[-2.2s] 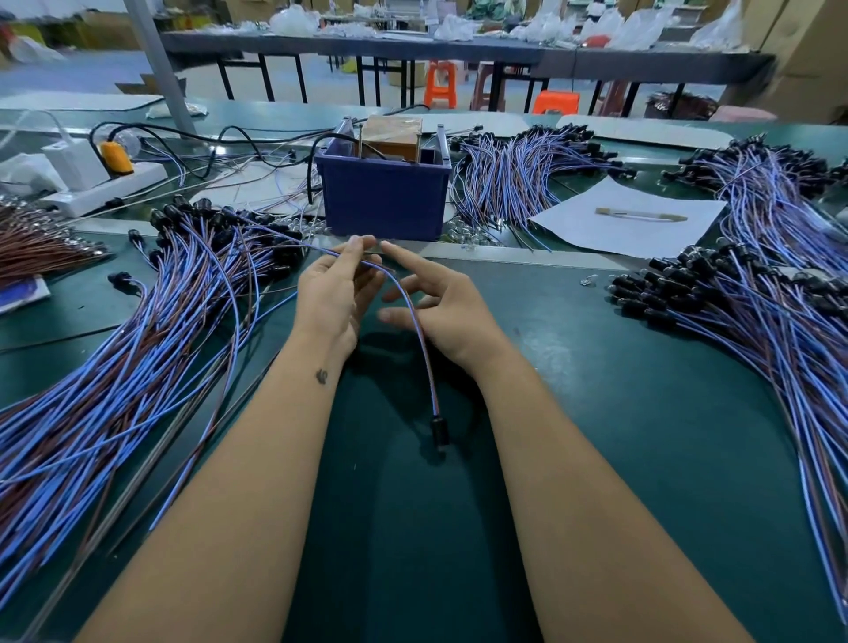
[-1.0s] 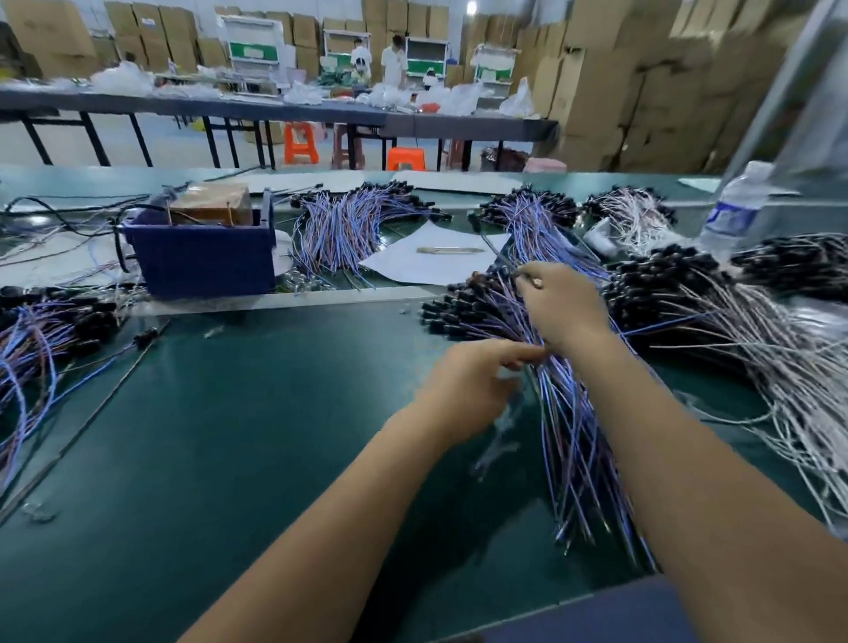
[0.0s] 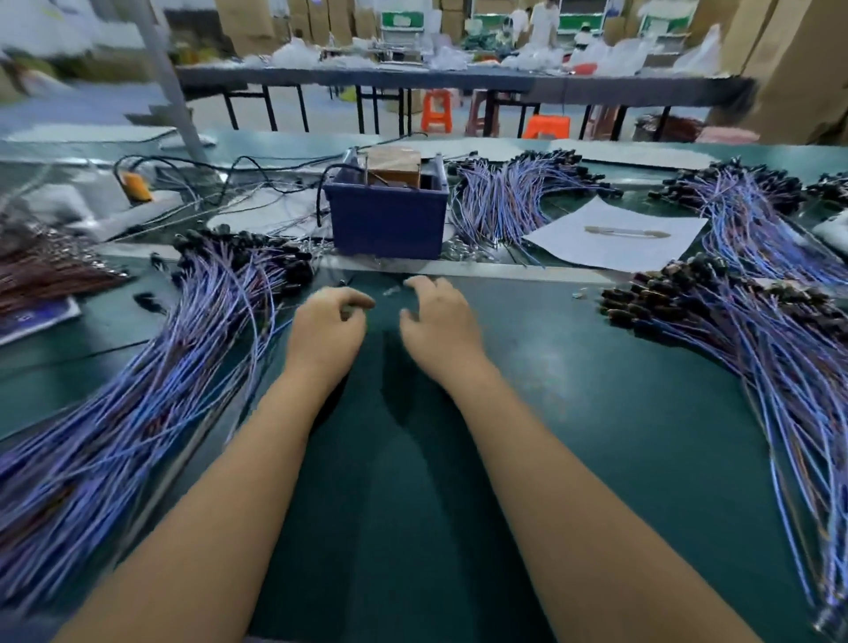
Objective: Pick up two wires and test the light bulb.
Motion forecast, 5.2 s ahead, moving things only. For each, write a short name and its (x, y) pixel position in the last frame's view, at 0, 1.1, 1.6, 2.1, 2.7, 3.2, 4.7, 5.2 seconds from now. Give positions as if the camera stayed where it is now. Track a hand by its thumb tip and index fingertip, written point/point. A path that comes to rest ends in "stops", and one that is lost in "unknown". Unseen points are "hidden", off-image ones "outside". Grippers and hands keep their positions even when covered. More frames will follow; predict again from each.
small bulb in black socket with blue and brown wires: hidden (477, 280) (463, 303) (426, 312) (440, 323) (435, 330) (436, 323) (437, 323)
left hand: (352, 310)/(373, 303) (466, 289)/(475, 335) (420, 274)/(433, 296) (420, 286)/(425, 280) (383, 281)/(396, 280) (365, 278)/(377, 275) (341, 276)/(353, 269) (340, 275)/(351, 268)
right hand: (406, 309)/(407, 279) (487, 266)/(445, 275) (453, 286)/(439, 286) (418, 297)/(411, 311) (443, 290)/(436, 287) (435, 299)/(424, 297) (446, 306)/(439, 280) (446, 305)/(441, 278)

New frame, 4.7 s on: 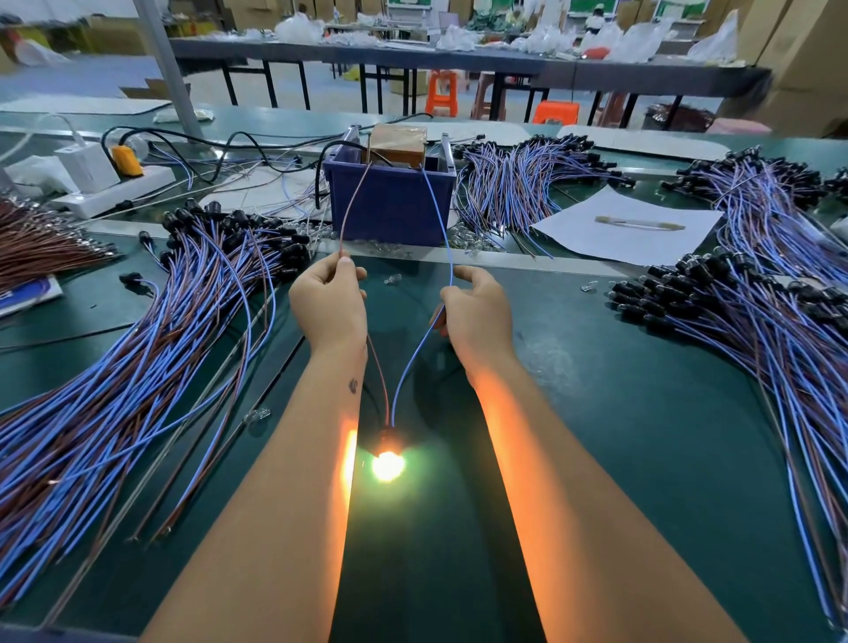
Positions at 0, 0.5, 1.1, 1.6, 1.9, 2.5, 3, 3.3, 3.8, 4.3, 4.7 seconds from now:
small bulb in black socket with blue and brown wires: (440, 313) (441, 313) (429, 313) (404, 291) (427, 263) (493, 305) (609, 358) (783, 360) hidden hidden hidden
left hand: (341, 260)/(354, 253) (339, 260)/(351, 252) (421, 272)/(438, 287) (383, 261)/(394, 273) (379, 260)/(378, 264) (464, 334)/(483, 341) (614, 377)/(629, 375) (763, 420)/(811, 392) (583, 357)/(623, 348) (325, 293)/(340, 275) (307, 295)/(294, 275)
right hand: (450, 295)/(444, 268) (450, 294)/(447, 265) (424, 284)/(416, 264) (401, 309)/(399, 249) (455, 249)/(435, 240) (514, 261)/(491, 280) (615, 279)/(603, 294) (770, 288)/(755, 285) (642, 288)/(623, 270) (393, 314)/(377, 297) (399, 312)/(381, 308)

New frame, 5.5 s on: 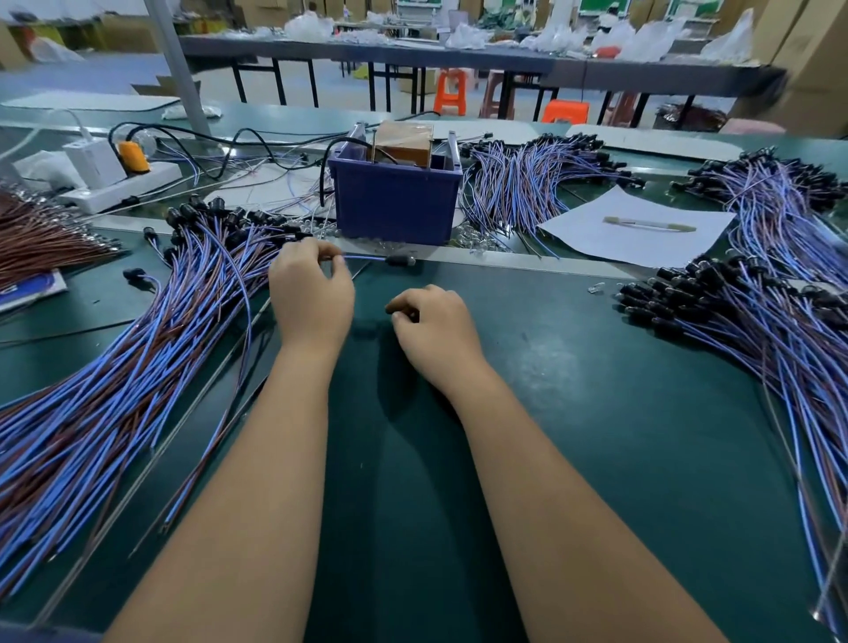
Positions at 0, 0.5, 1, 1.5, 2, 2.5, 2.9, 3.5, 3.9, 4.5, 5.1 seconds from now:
small bulb in black socket with blue and brown wires: (318, 257) (436, 269) (462, 298) (440, 320) (447, 315) (449, 325) (468, 301) (466, 302) (465, 301) (463, 301) (422, 305)
left hand: (331, 256)/(335, 255) (410, 239)/(410, 281) (415, 270)/(430, 276) (402, 267)/(405, 273) (370, 262)/(386, 267) (364, 254)/(383, 252) (351, 247)/(367, 242) (349, 259)/(363, 259) (348, 260)/(362, 261) (351, 258)/(365, 260) (407, 262)/(419, 265)
right hand: (402, 310)/(383, 308) (449, 261)/(417, 265) (456, 266)/(439, 265) (447, 280)/(439, 284) (456, 277)/(448, 272) (458, 287)/(445, 277) (478, 275)/(474, 265) (477, 274)/(471, 265) (476, 276)/(471, 265) (473, 273)/(468, 262) (419, 279)/(409, 263)

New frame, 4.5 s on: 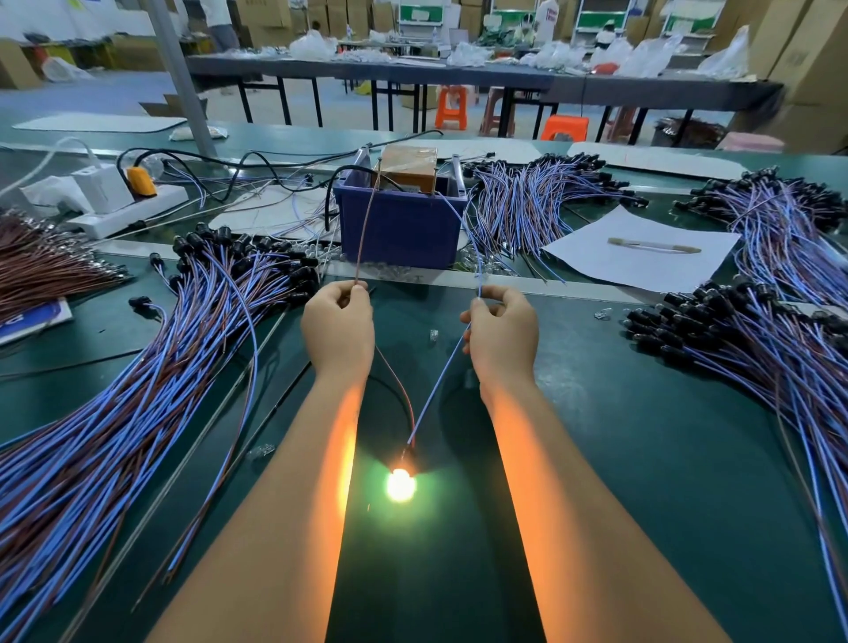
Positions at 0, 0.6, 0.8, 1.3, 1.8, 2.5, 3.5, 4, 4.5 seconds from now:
small bulb in black socket with blue and brown wires: (469, 329) (428, 334) (423, 333) (399, 304) (440, 295) (761, 347) hidden hidden hidden
left hand: (356, 286)/(371, 289) (412, 290)/(425, 294) (413, 289)/(425, 298) (378, 274)/(382, 284) (382, 283)/(385, 293) (747, 389)/(756, 389) (461, 329)/(484, 332) (347, 305)/(359, 302) (314, 304)/(328, 286)
right hand: (479, 300)/(474, 289) (424, 308)/(415, 292) (418, 309)/(410, 289) (380, 335)/(381, 273) (461, 291)/(453, 295) (753, 265)/(729, 297) (493, 299)/(491, 288) (399, 339)/(389, 335) (396, 343)/(383, 344)

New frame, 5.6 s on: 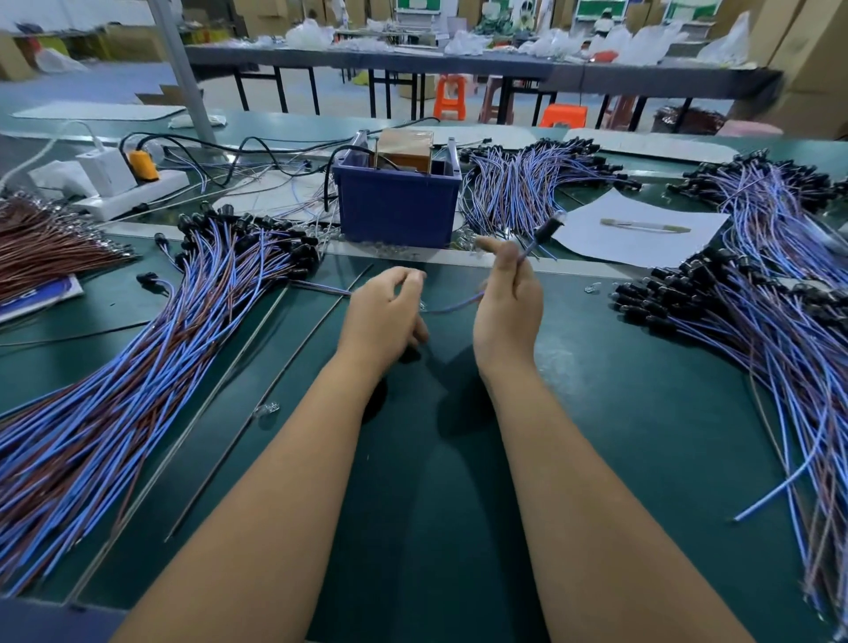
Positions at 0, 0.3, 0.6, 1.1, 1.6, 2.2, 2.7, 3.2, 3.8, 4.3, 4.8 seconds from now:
small bulb in black socket with blue and brown wires: (444, 309) (396, 282) (389, 292) (438, 321) (445, 322) (458, 308) (454, 301) (451, 298) (450, 300) (448, 299) (444, 304)
left hand: (413, 275)/(429, 283) (389, 268)/(408, 273) (391, 278)/(375, 258) (437, 304)/(455, 282) (411, 290)/(403, 233) (360, 271)/(367, 255) (378, 255)/(393, 253) (360, 267)/(369, 265) (367, 269)/(377, 266) (364, 267)/(376, 268) (359, 268)/(369, 271)
right hand: (509, 245)/(476, 242) (400, 286)/(399, 296) (414, 310)/(383, 260) (443, 280)/(438, 288) (451, 278)/(448, 279) (475, 273)/(471, 269) (469, 271)/(464, 265) (460, 272)/(455, 264) (457, 272)/(452, 265) (455, 272)/(449, 265) (449, 278)/(441, 270)

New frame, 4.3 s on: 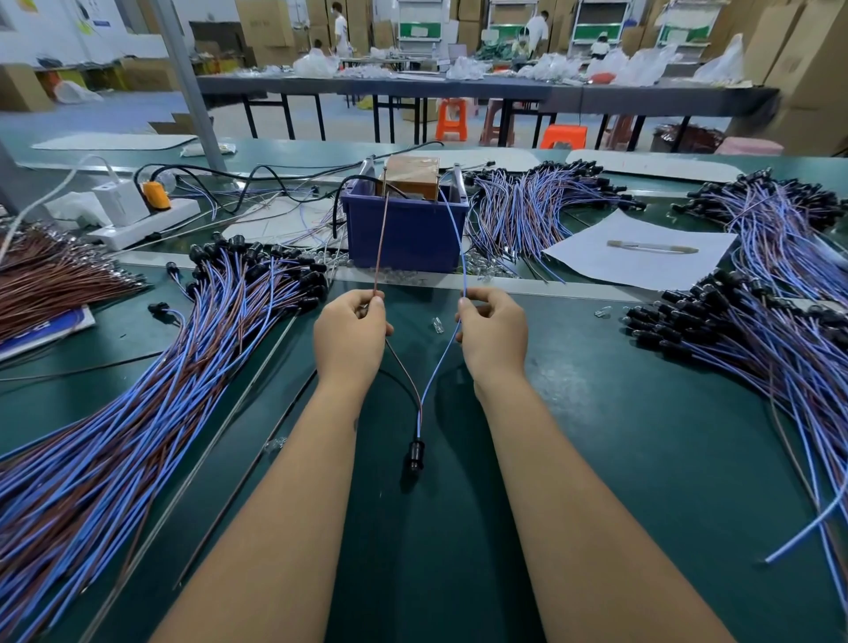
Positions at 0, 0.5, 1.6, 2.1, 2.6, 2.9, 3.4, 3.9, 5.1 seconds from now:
small bulb in black socket with blue and brown wires: (457, 326) (454, 331) (460, 327) (441, 331) (422, 334) (400, 317) (383, 313) (451, 284) hidden
left hand: (373, 295)/(385, 296) (368, 296)/(379, 298) (358, 304)/(367, 296) (398, 295)/(409, 296) (412, 293)/(422, 312) (386, 287)/(391, 302) (362, 282)/(373, 300) (379, 282)/(382, 276) (764, 451)/(772, 419)
right hand: (464, 299)/(458, 291) (458, 305)/(450, 297) (467, 301)/(460, 295) (451, 295)/(446, 288) (419, 309)/(409, 290) (405, 336)/(392, 273) (379, 351)/(366, 306) (486, 280)/(478, 275) (769, 327)/(794, 301)

